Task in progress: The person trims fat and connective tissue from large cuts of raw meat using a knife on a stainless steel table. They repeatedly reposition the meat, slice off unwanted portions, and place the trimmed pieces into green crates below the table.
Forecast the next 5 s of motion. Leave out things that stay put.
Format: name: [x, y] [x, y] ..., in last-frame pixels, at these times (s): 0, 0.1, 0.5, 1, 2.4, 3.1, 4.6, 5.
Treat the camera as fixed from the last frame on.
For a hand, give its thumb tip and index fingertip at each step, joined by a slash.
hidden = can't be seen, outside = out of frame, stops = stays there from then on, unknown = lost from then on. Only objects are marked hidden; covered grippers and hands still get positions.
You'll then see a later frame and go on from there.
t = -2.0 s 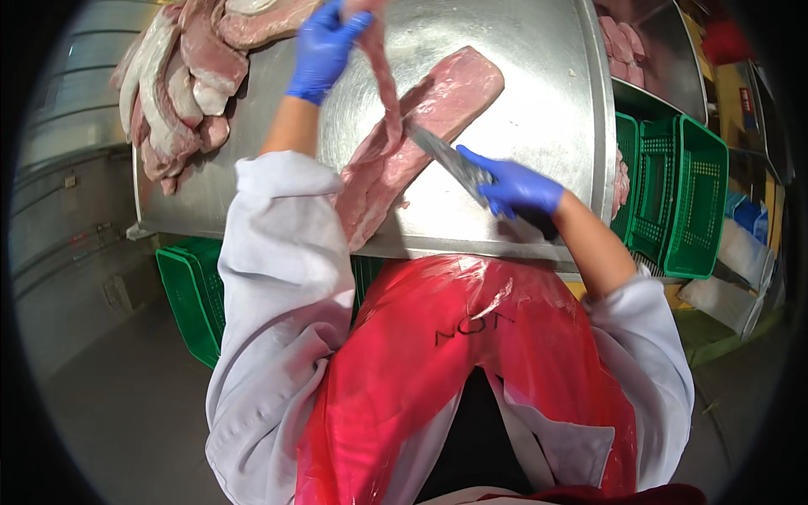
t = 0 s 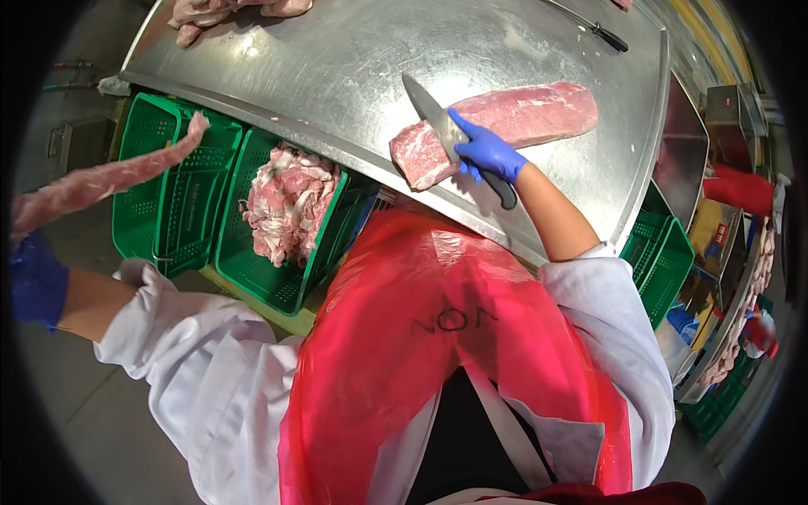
large knife with black handle: [452, 136] [463, 162] [474, 201] [511, 150] [468, 136] [550, 139] [470, 91] [559, 133]
lean pink pork loin: [495, 124] [495, 124] [495, 124] [499, 123] [495, 124] [513, 147] stops
long strip of pink meat: hidden [123, 198] [266, 196] hidden hidden hidden hidden hidden
right hand: [462, 151]/[456, 113] [473, 175]/[464, 136] [488, 218]/[476, 178] [511, 168]/[518, 126] [477, 146]/[462, 106] [551, 156]/[564, 120] [500, 110]/[471, 79] [568, 166]/[565, 118]

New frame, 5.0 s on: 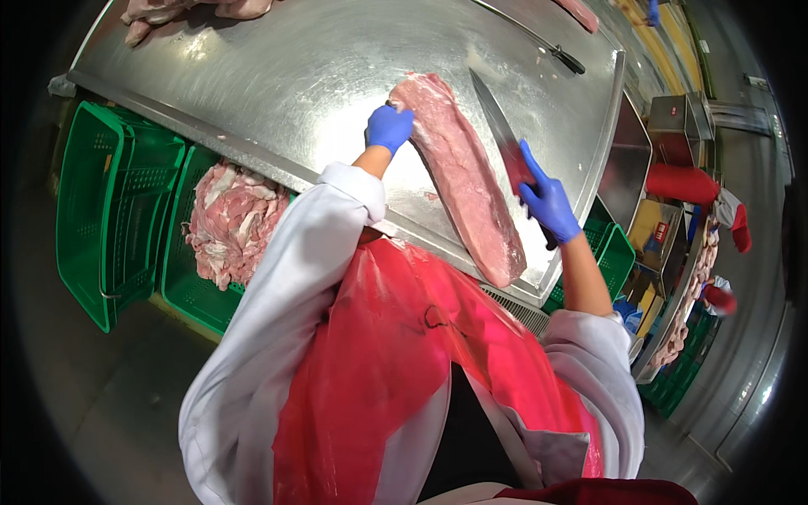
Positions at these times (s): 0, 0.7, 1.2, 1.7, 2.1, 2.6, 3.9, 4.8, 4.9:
large knife with black handle: [514, 158] [448, 184] [393, 121] [444, 194] [425, 183] [368, 162] [497, 180] [452, 281] [464, 272]
lean pink pork loin: [462, 174] [455, 169] [454, 164] [445, 168] [445, 168] [445, 168] [467, 191] [504, 167] [504, 167]
short flap of pink meat: hidden [394, 132] [388, 131] [377, 134] [369, 139] [332, 163] hidden hidden hidden
left hand: [410, 114]/[399, 123] [384, 121]/[384, 131] [376, 123]/[376, 130] [360, 122]/[363, 133] [351, 131]/[352, 134] [317, 153]/[315, 156] [378, 130]/[366, 110] [401, 131]/[400, 127] [419, 145]/[414, 137]
right hand: [522, 190]/[521, 144] [476, 215]/[458, 179] [416, 152]/[402, 115] [466, 233]/[455, 195] [446, 226]/[438, 185] [401, 193]/[381, 154] [496, 207]/[510, 180] [445, 306]/[468, 269] [454, 299]/[479, 263]

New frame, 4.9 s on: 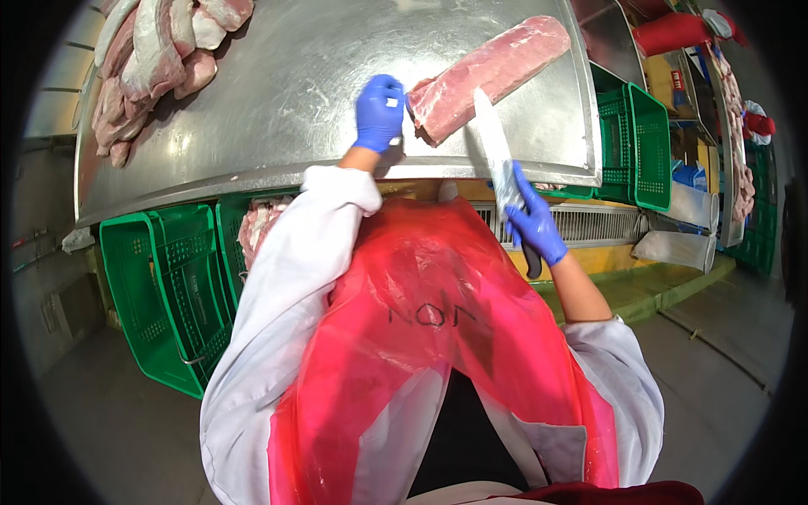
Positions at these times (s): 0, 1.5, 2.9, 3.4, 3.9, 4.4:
large knife with black handle: [504, 179] [525, 40] [590, 119] [591, 137] [565, 132] [533, 54]
honing steel with black handle: outside outside outside outside [542, 75] [543, 92]
left hand: [401, 89]/[394, 86] [332, 191]/[309, 184] outside outside [512, 123]/[499, 114] [505, 141]/[492, 141]
right hand: [508, 209]/[513, 164] [523, 55]/[522, 25] [588, 142]/[599, 120] [589, 161]/[600, 141] [574, 153]/[573, 118] [535, 77]/[540, 48]

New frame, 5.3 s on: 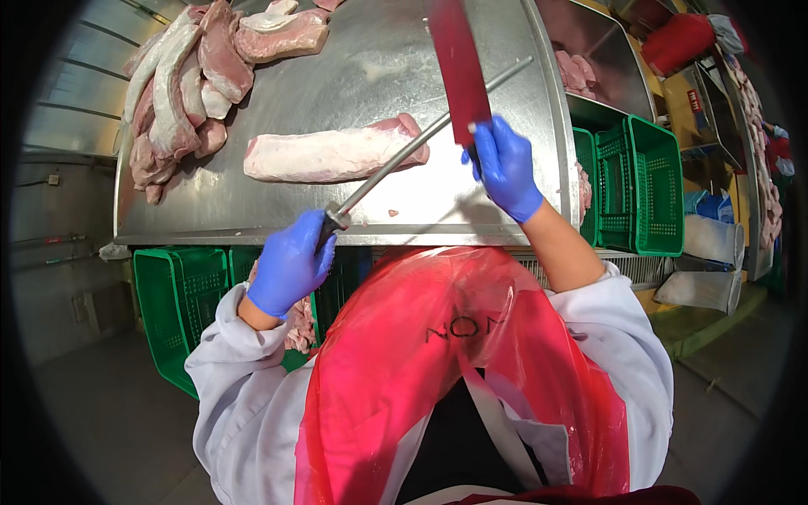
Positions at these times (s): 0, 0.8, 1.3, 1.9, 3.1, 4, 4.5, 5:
large knife with black handle: [465, 86] [515, 212] [577, 205] [429, 116] [393, 176] [347, 166] [333, 176] [308, 164]
honing steel with black handle: [410, 149] [424, 122] [514, 55] stops
long strip of white fat: hidden hidden hidden hidden hidden [321, 134] [308, 139] [287, 139]
left hand: [327, 236]/[324, 218] [397, 179]/[395, 171] [512, 136]/[507, 115] [393, 162]/[387, 154] [364, 116]/[359, 118] [339, 78]/[343, 90] [336, 87]/[343, 96] [315, 69]/[318, 75]
right hand: [477, 141]/[476, 141] [524, 245]/[519, 257] [574, 225]/[571, 231] [437, 133]/[439, 139] [394, 173]/[387, 140] [343, 170]/[353, 135] [323, 179]/[325, 167] [307, 182]/[315, 151]

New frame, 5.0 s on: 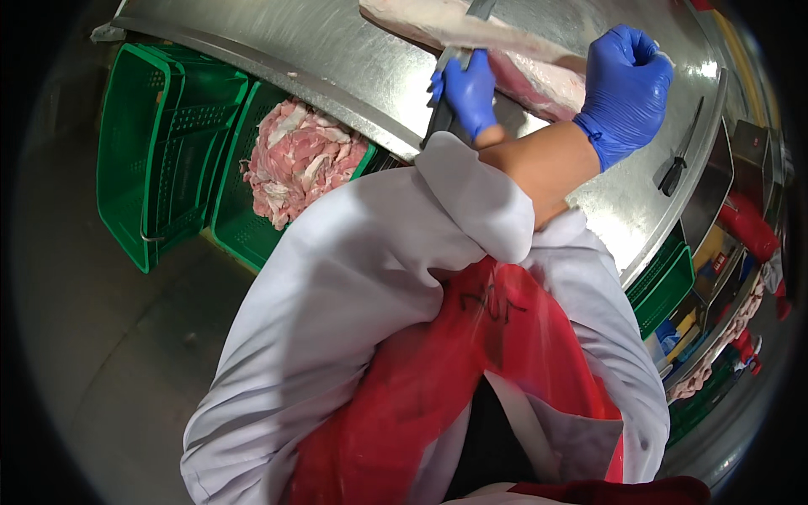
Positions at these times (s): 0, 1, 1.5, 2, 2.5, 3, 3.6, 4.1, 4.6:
large knife with black handle: [454, 57] [398, 34] [353, 75] [415, 116] [500, 186] [592, 190] [590, 77] [530, 78] [529, 104]
pork loin with white fat layer: [495, 53] [495, 53] [495, 53] [495, 53] [495, 53] [495, 53] [471, 53] [477, 54] [478, 52]
long strip of white fat: [518, 42] outside outside outside [737, 343] hidden hidden hidden hidden
left hand: [656, 53]/[650, 59] [734, 57]/[724, 51] unknown
right hand: [442, 77]/[470, 47] [385, 37]/[401, 16] [348, 82]/[373, 43] [388, 120]/[390, 74] [509, 203]/[512, 143] [581, 203]/[610, 174] [585, 91]/[609, 59] [563, 118]/[549, 80] [557, 131]/[537, 101]

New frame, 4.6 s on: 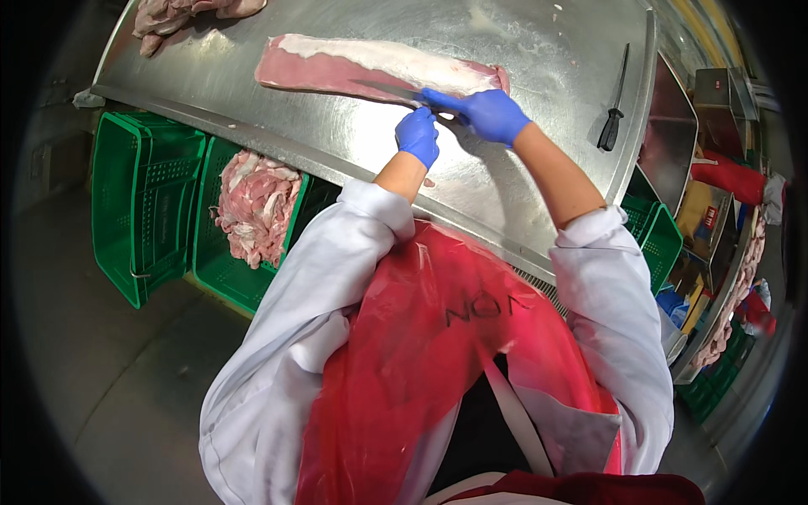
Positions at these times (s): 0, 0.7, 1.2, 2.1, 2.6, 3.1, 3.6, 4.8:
large knife with black handle: [427, 101] [490, 123] [466, 128] [470, 103] [465, 98] [428, 89] [418, 104] [360, 89]
pork loin with white fat layer: [385, 71] [385, 73] [385, 73] [385, 73] [385, 73] [393, 69] [384, 69] [361, 68]
small pink meat scrap: hidden [429, 114] [420, 112] [379, 116] [387, 106] [387, 106] [387, 106] hidden
left hand: [428, 108]/[431, 112] [425, 115]/[426, 118] [421, 116]/[417, 119] [404, 112]/[399, 108] [405, 109]/[405, 120] [419, 110]/[423, 110] [419, 109]/[418, 109] [393, 49]/[392, 55]
right hand: [461, 118]/[432, 96] [530, 140]/[495, 120] [498, 146]/[469, 116] [468, 129]/[479, 90] [467, 126]/[479, 86] [450, 118]/[434, 81] [456, 128]/[427, 98] [379, 110]/[363, 73]

